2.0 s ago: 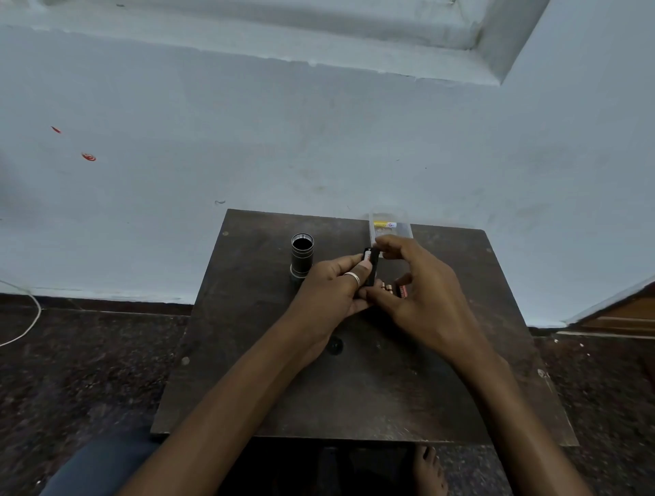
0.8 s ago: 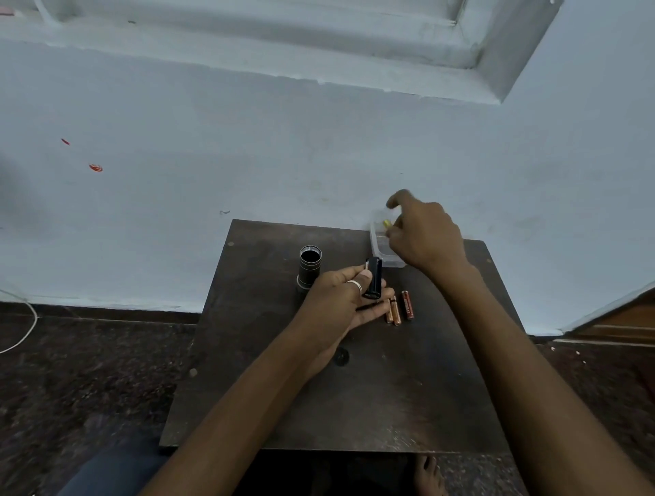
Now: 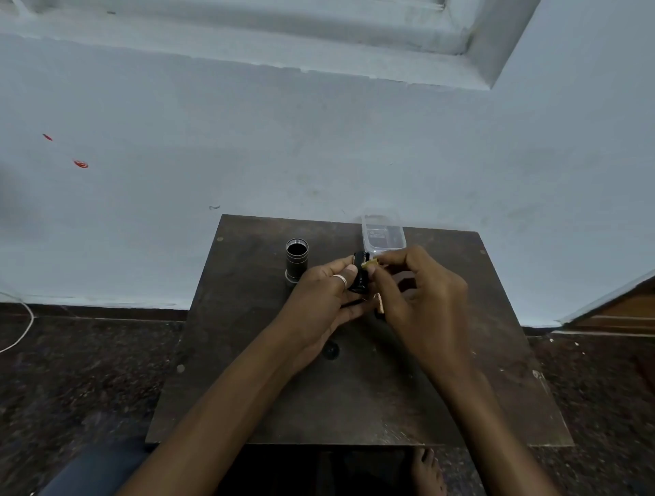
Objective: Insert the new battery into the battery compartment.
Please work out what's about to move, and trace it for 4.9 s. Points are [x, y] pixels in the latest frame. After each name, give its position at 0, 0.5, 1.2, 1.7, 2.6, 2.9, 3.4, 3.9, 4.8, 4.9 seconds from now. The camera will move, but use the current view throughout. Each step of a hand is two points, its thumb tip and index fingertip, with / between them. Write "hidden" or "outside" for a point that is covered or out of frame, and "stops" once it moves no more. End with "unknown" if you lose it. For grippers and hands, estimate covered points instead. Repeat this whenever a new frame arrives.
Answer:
silver flashlight: [296, 262] [296, 262] [296, 262] [296, 262] [296, 262] [296, 262] [296, 262] [304, 262] [319, 262] [323, 265]
black battery holder: [360, 271] [363, 269] [370, 275] [368, 271] [375, 273] [380, 277] [384, 276] [393, 264] [396, 255] [394, 259]
yellow battery: [370, 265] [367, 269] [371, 269] [373, 268] hidden hidden hidden [389, 267] [376, 265] [375, 265]
left hand: [355, 268]/[377, 261] [356, 267]/[373, 255] [372, 273]/[384, 272] [376, 280]/[386, 272] [384, 283]/[365, 237] [385, 301]/[358, 240] [372, 297]/[365, 257] [332, 258]/[308, 233] [327, 271]/[325, 241] [330, 274]/[330, 242]
right hand: [376, 267]/[381, 263] [362, 282]/[370, 255] [361, 296]/[373, 243] [366, 297]/[378, 245] [380, 281]/[380, 260] [381, 281]/[389, 268] [378, 283]/[380, 265] [392, 264]/[394, 253] [407, 264]/[402, 249] [402, 265]/[399, 250]

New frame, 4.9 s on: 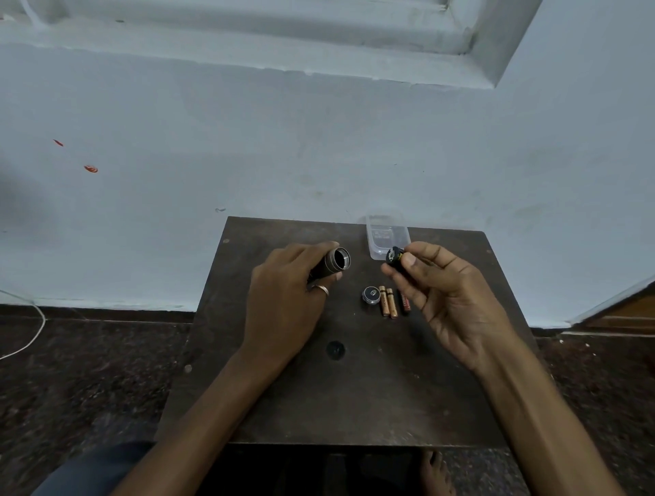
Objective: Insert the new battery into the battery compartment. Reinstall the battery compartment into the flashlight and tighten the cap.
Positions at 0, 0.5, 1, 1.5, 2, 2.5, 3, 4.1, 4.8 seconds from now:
silver flashlight: [327, 265] [335, 267] [336, 269] [339, 267] [332, 260] [333, 265] [333, 270] [341, 280] [341, 280]
black battery holder: [399, 259] [378, 262] [371, 260] hidden hidden hidden hidden hidden hidden
flashlight tail cap: [370, 296] [370, 296] [370, 296] [370, 296] [370, 295] [380, 254] [372, 267] [368, 275] [368, 279]
left hand: [335, 274]/[334, 243] [340, 278]/[341, 242] [341, 282]/[340, 245] [345, 278]/[341, 243] [337, 273]/[331, 242] [335, 278]/[332, 249] [333, 281]/[331, 261] [337, 289]/[339, 268] [336, 290]/[343, 268]
right hand: [406, 264]/[404, 249] [380, 267]/[374, 247] [368, 268]/[377, 245] [383, 253]/[375, 244] [363, 305]/[364, 288] [377, 267]/[386, 240] [378, 269]/[372, 249] [367, 275]/[367, 265] [367, 269]/[378, 304]

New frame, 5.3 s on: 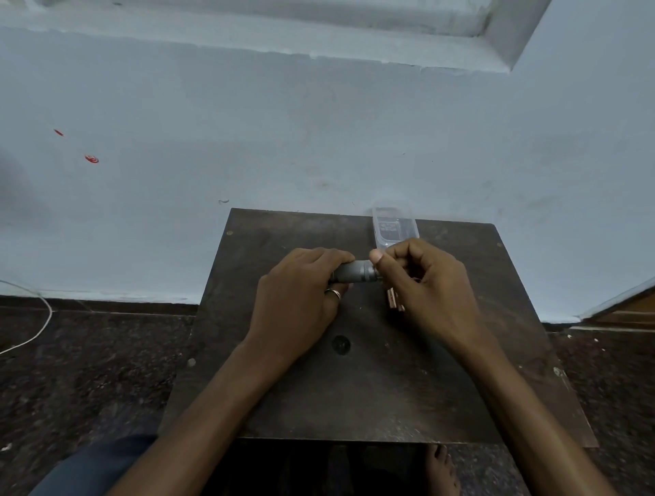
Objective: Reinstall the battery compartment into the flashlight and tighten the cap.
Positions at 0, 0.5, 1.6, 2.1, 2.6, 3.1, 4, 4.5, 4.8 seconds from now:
silver flashlight: [348, 272] [349, 272] [344, 271] [351, 258] stops
flashlight tail cap: [376, 270] [376, 271] [371, 270] [393, 254] stops
left hand: [343, 283]/[349, 259] [344, 283]/[350, 257] [337, 281]/[348, 254] [340, 240]/[331, 250] [328, 241]/[333, 238] [326, 239]/[332, 236] [326, 238]/[330, 250] [327, 239]/[333, 252] [328, 237]/[336, 251]
right hand: [374, 253]/[380, 267] [379, 252]/[392, 293] [374, 260]/[375, 268] [388, 267]/[385, 244] [399, 234]/[394, 285] [395, 249]/[388, 268] [390, 256]/[383, 252] [392, 248]/[389, 266] [389, 258]/[386, 263]

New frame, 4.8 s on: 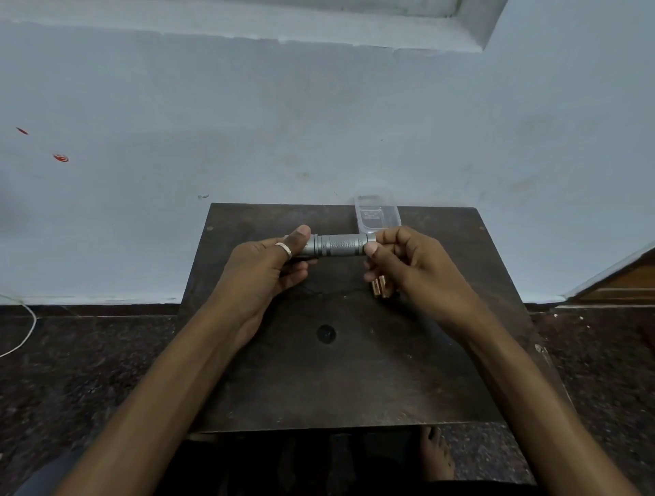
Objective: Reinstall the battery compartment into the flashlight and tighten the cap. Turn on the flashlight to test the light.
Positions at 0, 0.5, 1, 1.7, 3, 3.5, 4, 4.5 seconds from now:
silver flashlight: [331, 245] [330, 244] [330, 244] [333, 242] [352, 247] [356, 246] [371, 236] [379, 231]
flashlight tail cap: [370, 242] [370, 241] [369, 240] [371, 238] [386, 229] [393, 227] [408, 222] [418, 218]
left hand: [307, 227]/[316, 240] [305, 225]/[314, 238] [306, 225]/[317, 239] [305, 225]/[315, 239] [333, 248]/[335, 254] [320, 224]/[332, 247] [229, 193]/[278, 203] [234, 192]/[285, 207]
right hand: [370, 245]/[367, 251] [370, 250]/[367, 231] [370, 238]/[368, 239] [369, 248]/[370, 227] [383, 222]/[385, 222] [371, 226]/[386, 226] [390, 217]/[402, 218] [400, 211]/[413, 215]

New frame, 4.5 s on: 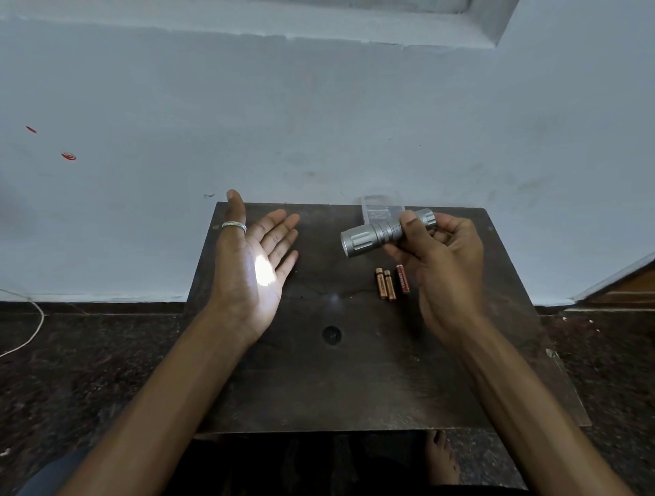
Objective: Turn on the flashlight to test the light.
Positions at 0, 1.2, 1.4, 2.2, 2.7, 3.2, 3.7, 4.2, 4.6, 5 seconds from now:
silver flashlight: [387, 232] [399, 229] [393, 233] [405, 213] [395, 219] [391, 229] [401, 224] [398, 230] [389, 230] [366, 240]
flashlight tail cap: [427, 219] [440, 215] [434, 218] [444, 221] [435, 214] [430, 209] [442, 210] [438, 213] [430, 214] [397, 209]
left hand: [240, 191]/[292, 207] [230, 188]/[289, 204] [230, 190]/[289, 205] [238, 191]/[289, 207] [239, 191]/[290, 208] [242, 190]/[290, 210] [242, 190]/[290, 208] [241, 190]/[290, 209] [250, 191]/[296, 209] [353, 270]/[349, 247]
right hand: [409, 211]/[422, 216] [423, 207]/[427, 212] [417, 211]/[425, 215] [412, 209]/[436, 211] [405, 218]/[439, 201] [410, 213]/[440, 200] [427, 204]/[438, 204] [425, 206]/[425, 213] [416, 209]/[423, 213] [384, 217]/[407, 206]

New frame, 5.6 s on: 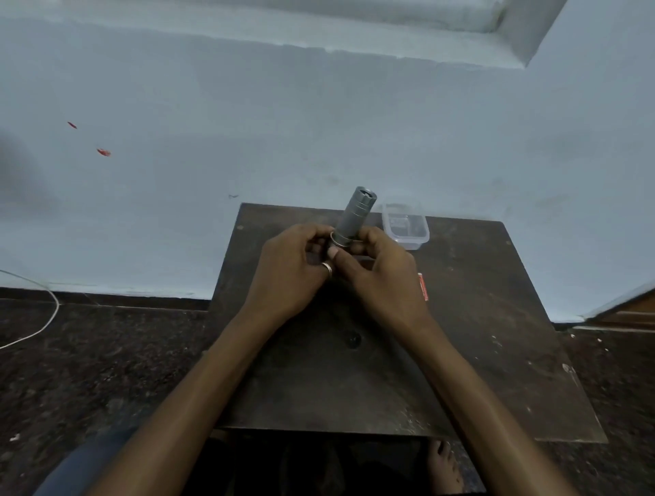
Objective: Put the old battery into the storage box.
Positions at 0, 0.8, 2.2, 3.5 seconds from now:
silver flashlight: [351, 220] [276, 189] stops
flashlight tail cap: [365, 196] [275, 166] stops
red battery: [423, 287] [423, 287] [416, 285] [400, 223]
left hand: [328, 262]/[337, 228] [272, 219]/[276, 203] [392, 283]/[394, 276] [380, 222]/[383, 225]
right hand: [335, 250]/[339, 232] [280, 213]/[286, 207] [416, 293]/[418, 288] [403, 219]/[389, 211]

